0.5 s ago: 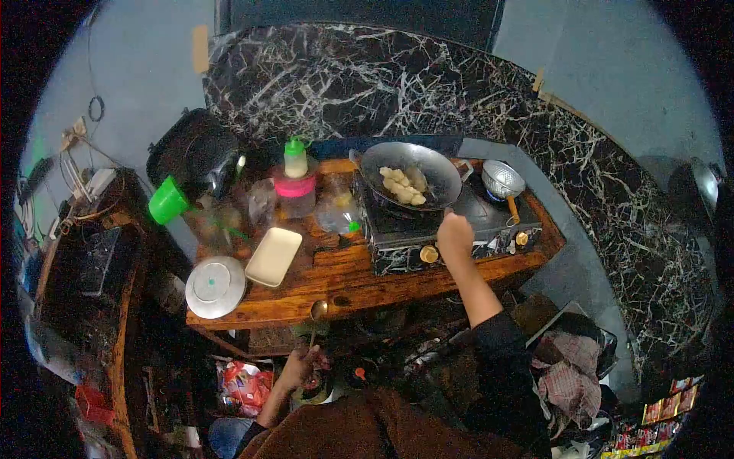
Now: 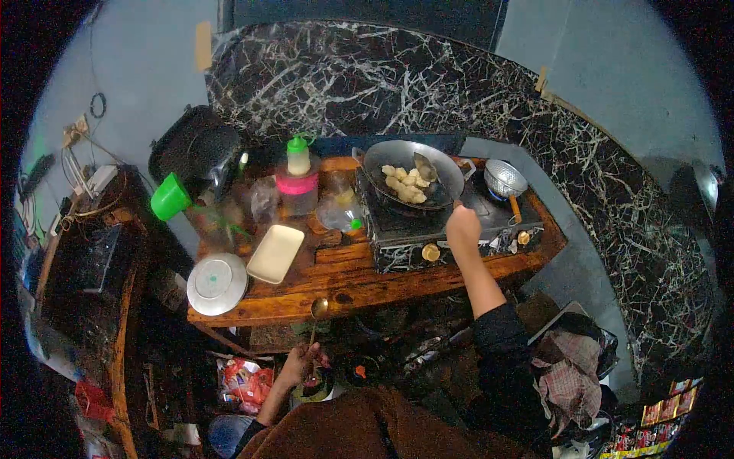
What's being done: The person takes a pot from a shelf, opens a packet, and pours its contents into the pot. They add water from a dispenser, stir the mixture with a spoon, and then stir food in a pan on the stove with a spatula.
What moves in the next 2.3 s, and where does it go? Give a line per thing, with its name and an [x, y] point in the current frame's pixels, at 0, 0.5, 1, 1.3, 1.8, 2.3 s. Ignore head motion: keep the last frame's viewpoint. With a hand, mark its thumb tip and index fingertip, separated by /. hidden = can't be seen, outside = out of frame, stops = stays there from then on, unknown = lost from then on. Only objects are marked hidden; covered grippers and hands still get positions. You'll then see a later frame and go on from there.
metal spatula: [436, 180] [436, 194] [436, 196] [428, 189] [430, 191] [435, 181]
right hand: [458, 207]/[457, 217] [467, 217]/[466, 215] [466, 220]/[465, 211] [468, 222]/[465, 211] [463, 221]/[463, 225] [469, 208]/[466, 206]

